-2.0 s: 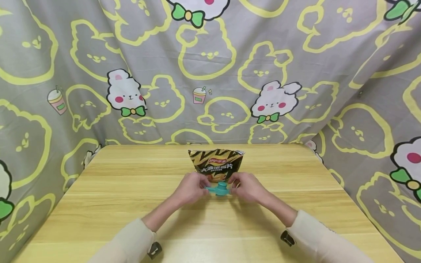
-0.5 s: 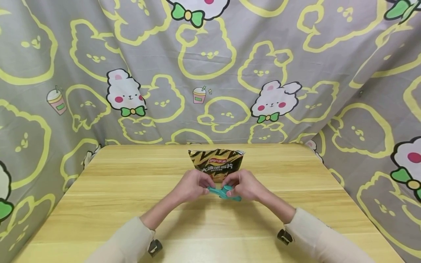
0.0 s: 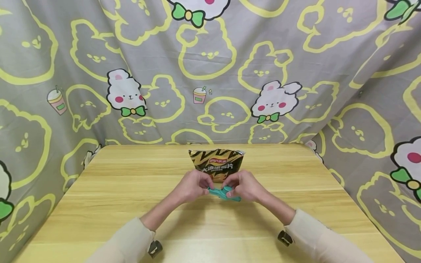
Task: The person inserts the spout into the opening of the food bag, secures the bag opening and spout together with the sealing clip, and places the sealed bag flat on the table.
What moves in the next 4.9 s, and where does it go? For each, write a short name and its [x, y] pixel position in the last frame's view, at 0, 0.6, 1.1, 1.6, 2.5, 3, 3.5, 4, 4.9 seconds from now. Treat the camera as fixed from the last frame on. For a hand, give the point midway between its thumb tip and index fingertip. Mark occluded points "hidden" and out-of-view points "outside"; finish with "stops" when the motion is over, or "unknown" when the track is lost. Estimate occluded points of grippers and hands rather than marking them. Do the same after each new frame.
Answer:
teal capped spout: [227, 191] [227, 190] [228, 188] [229, 186] [235, 182] [238, 176] [241, 171] [246, 160] [242, 150]
left hand: [210, 194] [210, 195] [212, 197] [211, 198] [209, 192] [217, 161] [222, 150] stops
right hand: [226, 194] [225, 191] [226, 190] [227, 187] [234, 184] [236, 177] [240, 172] [246, 160] [243, 151]

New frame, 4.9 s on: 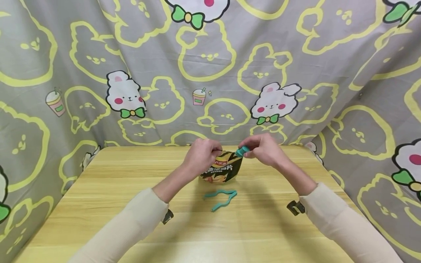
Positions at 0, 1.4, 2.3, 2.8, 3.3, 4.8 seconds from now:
teal hinged sealing clip: [222, 198] [222, 198] [222, 198] [221, 198] [219, 197] [249, 169]
right hand: [243, 152] [244, 152] [237, 185] [230, 198] [230, 201] [260, 174]

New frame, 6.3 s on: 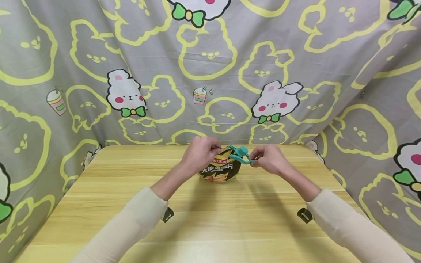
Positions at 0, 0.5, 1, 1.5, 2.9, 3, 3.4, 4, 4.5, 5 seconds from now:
left hand: [221, 151] [221, 151] [221, 151] [221, 151] [231, 150] stops
right hand: [252, 163] [248, 161] [247, 159] [246, 158] [244, 157] [244, 158] [244, 157] [235, 156] stops

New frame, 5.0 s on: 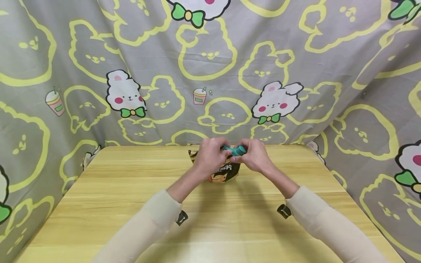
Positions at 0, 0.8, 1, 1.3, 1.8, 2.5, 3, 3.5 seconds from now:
teal capped spout: [239, 150] [240, 154] [240, 154] [240, 154] [240, 154] [240, 151] [236, 139] [234, 151]
teal hinged sealing clip: [235, 151] [237, 155] [237, 155] [237, 155] [237, 155] [236, 153] [234, 142] [233, 153]
left hand: [232, 151] [210, 155] [196, 157] [186, 162] [195, 170] [201, 171] [199, 166] [201, 172]
right hand: [233, 155] [248, 160] [251, 163] [252, 166] [243, 172] [234, 172] [235, 170] [237, 177]

